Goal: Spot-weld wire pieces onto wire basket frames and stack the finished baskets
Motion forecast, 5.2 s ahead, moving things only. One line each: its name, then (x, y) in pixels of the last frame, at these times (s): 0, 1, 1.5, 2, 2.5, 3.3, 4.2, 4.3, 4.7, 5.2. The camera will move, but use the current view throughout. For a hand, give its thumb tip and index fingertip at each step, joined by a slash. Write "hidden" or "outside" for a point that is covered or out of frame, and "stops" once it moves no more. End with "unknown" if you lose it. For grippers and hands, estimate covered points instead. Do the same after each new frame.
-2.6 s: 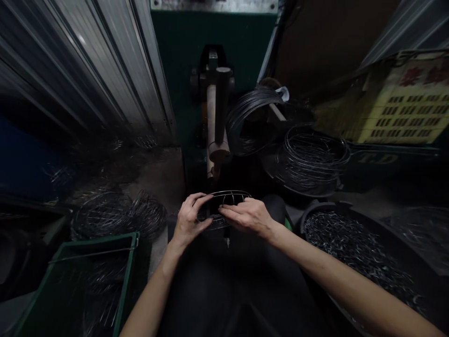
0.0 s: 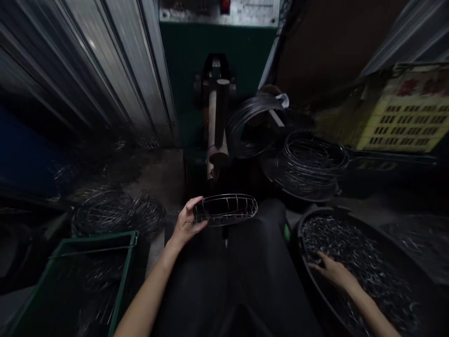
round wire basket frame: (226, 210) (232, 218) (232, 221) (224, 212) (223, 199) (219, 189) (223, 223) (203, 247) (192, 263) (189, 275)
left hand: (205, 216)/(198, 196) (216, 218)/(215, 201) (217, 219)/(220, 203) (210, 216)/(213, 198) (208, 206)/(209, 189) (204, 195)/(206, 180) (202, 230)/(203, 211) (180, 261)/(185, 245) (152, 285)/(155, 286) (162, 275)/(158, 258)
right hand: (310, 257)/(309, 255) (283, 245)/(280, 246) (243, 224)/(238, 222) (227, 213)/(219, 210) (225, 204)/(215, 204) (222, 194)/(211, 194) unknown

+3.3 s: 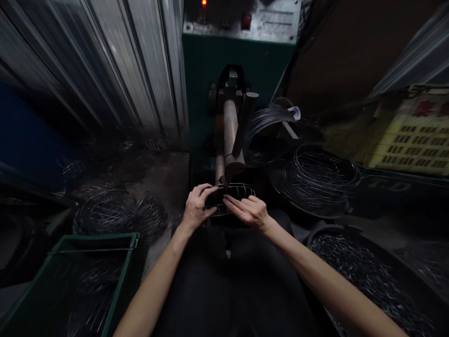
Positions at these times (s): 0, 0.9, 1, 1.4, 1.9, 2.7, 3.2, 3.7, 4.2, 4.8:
round wire basket frame: (229, 199) (233, 236) (212, 261) (197, 276) (192, 289) (209, 244) (209, 206) (218, 201) (209, 229) (204, 220)
left hand: (214, 204)/(217, 189) (210, 241)/(212, 220) (187, 274)/(194, 257) (154, 297)/(159, 298) (164, 285)/(160, 266) (196, 211)/(211, 212) (197, 193)/(219, 192) (207, 177)/(231, 180) (200, 194)/(217, 188) (194, 189)/(211, 182)

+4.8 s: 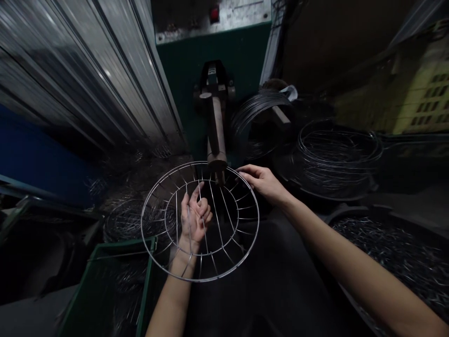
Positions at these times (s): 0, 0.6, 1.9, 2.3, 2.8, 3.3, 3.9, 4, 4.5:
round wire basket frame: (201, 221) (201, 220) (196, 215) (198, 215) (194, 212) (196, 214) (193, 211) (193, 210) (191, 206)
left hand: (189, 192)/(204, 183) (193, 195)/(205, 184) (185, 195)/(190, 185) (187, 197)/(191, 195) (186, 196)/(190, 198) (181, 196)/(186, 200) stops
right hand: (239, 174)/(235, 173) (239, 183)/(234, 178) (226, 177)/(226, 175) (234, 183)/(234, 178) (235, 183)/(237, 177) (225, 176)/(229, 177) (227, 177)/(230, 177) (226, 176)/(229, 176) (224, 171)/(225, 171)

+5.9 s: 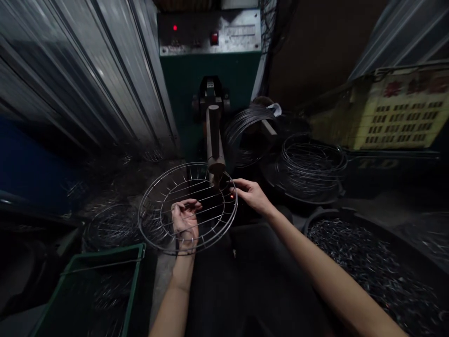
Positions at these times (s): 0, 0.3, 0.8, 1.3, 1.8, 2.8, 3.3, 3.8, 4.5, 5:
round wire basket frame: (188, 208) (190, 207) (185, 205) (189, 204) (189, 205) (194, 216) (195, 218) (193, 211) stops
left hand: (178, 204)/(183, 208) (177, 203)/(181, 205) (183, 203)/(182, 205) (182, 203)/(181, 204) (185, 199)/(200, 197) (201, 208)/(208, 198) (202, 209)/(208, 197) (199, 202)/(204, 191) (196, 200)/(202, 193) (195, 194)/(199, 200)
right hand: (232, 188)/(227, 183) (226, 183)/(223, 182) (228, 183)/(225, 181) (225, 181)/(225, 182) (229, 188)/(229, 186) (224, 182)/(225, 180) (230, 186)/(230, 184) (226, 182)/(226, 180) stops

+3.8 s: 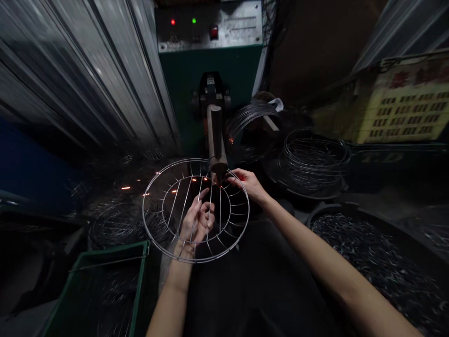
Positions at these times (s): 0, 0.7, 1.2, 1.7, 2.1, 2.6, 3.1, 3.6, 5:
left hand: (202, 201)/(207, 190) (199, 199)/(204, 192) (198, 193)/(202, 199) (195, 189)/(197, 196) (192, 188)/(197, 196) (203, 191)/(201, 186) (199, 188)/(199, 189) (197, 188)/(194, 190) (185, 190)/(186, 192)
right hand: (228, 180)/(228, 178) (227, 179)/(227, 178) (229, 179)/(230, 180) (233, 189)/(236, 186) (226, 181)/(230, 180) (233, 185)/(235, 183) (231, 183)/(233, 180) (227, 179)/(229, 179) (229, 183)/(231, 182)

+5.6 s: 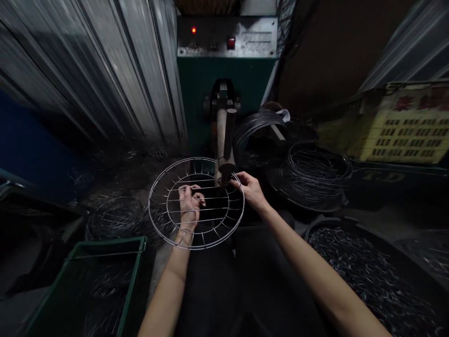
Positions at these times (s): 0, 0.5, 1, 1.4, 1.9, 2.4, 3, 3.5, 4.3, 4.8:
round wire basket frame: (197, 203) (197, 206) (194, 198) (193, 197) (193, 195) (191, 194) (192, 197) (191, 197) (191, 199) (193, 189)
right hand: (230, 181)/(232, 180) (238, 188)/(238, 184) (231, 178)/(231, 178) (228, 176)/(229, 176) (232, 184)/(231, 183) (230, 180)/(230, 180) (232, 180)/(232, 179) (231, 179)/(230, 179) (237, 199)/(238, 196) (233, 186)/(234, 187)

